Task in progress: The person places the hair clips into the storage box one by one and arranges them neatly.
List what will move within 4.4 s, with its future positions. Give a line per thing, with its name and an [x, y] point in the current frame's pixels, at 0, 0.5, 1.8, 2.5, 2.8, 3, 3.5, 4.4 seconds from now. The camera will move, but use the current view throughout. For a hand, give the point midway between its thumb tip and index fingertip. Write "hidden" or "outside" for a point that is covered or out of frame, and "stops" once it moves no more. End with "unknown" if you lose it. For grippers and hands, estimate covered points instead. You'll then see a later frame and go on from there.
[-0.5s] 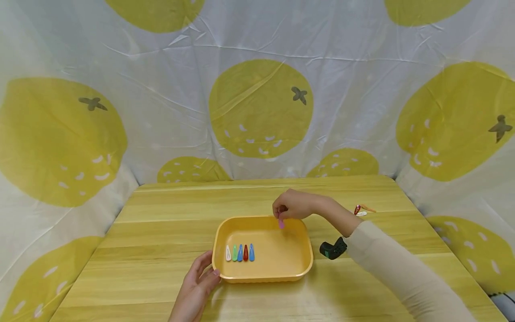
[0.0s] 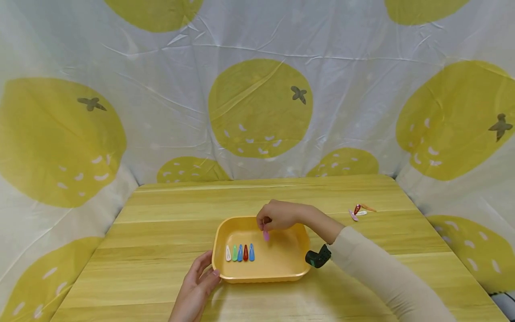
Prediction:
bright pink hair clip: [266, 234] [261, 247] [257, 254] stops
right hand: [258, 232] [253, 245] [250, 249] [251, 248] [254, 244] [258, 238] [271, 227] [307, 204]

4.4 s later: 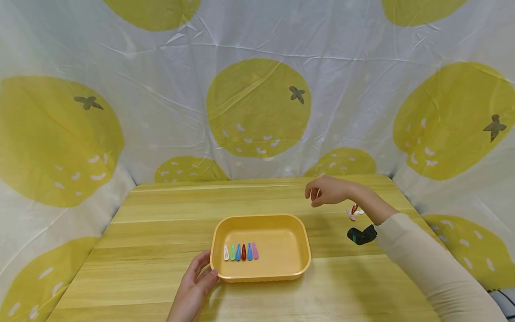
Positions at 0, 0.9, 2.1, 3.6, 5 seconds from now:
orange hair clip: [365, 208] [365, 208] [359, 203] [351, 199] [304, 208]
right hand: [305, 203] [342, 198] [357, 207] [343, 197] [300, 209]

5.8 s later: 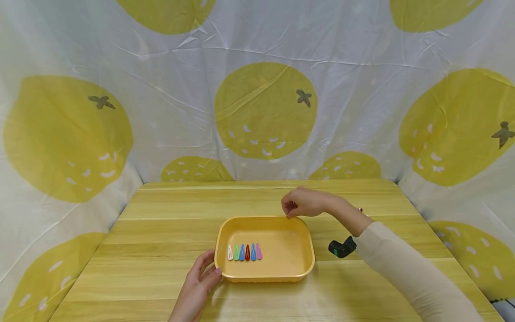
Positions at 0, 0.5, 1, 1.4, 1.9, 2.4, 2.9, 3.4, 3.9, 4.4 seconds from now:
orange hair clip: [290, 219] [276, 235] [271, 250] [270, 253] [267, 253] stops
right hand: [284, 217] [272, 234] [267, 250] [264, 254] [260, 252] [258, 252] [257, 252] [257, 251] [263, 243] [272, 234]

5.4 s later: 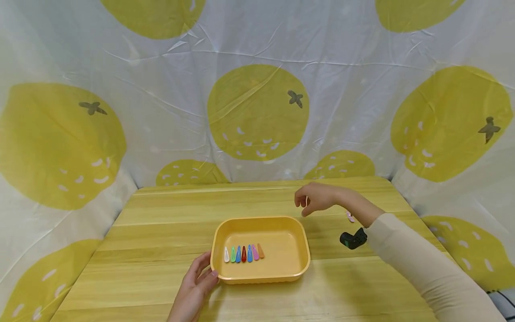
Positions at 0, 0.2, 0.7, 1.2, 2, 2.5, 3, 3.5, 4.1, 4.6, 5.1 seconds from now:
dark red hair clip: [352, 211] [352, 211] [352, 211] [352, 211] [352, 211] [352, 209] [351, 210] [351, 203] [339, 198] [333, 203] [318, 208]
right hand: [295, 213] [302, 210] [317, 206] [337, 206] [352, 214] [349, 211] [351, 213] [347, 207] [334, 201] [322, 201] [309, 203]

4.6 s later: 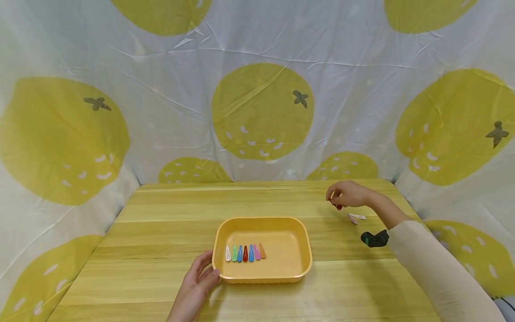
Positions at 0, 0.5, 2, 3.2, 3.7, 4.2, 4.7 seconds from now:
dark red hair clip: [337, 205] [322, 209] [273, 231] [269, 250] stops
right hand: [325, 202] [313, 204] [266, 225] [261, 244] [260, 244] [260, 244] [267, 238]

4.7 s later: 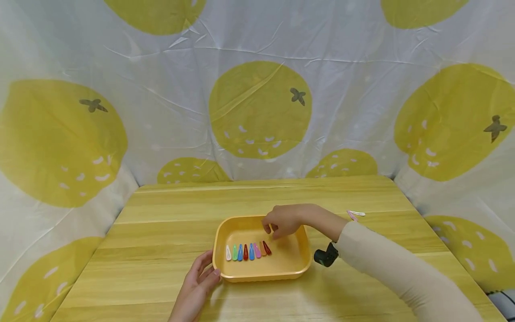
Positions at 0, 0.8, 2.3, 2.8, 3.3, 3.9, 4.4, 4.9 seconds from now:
right hand: [266, 237] [289, 216] [322, 203] [332, 205] [337, 208] [342, 211] stops

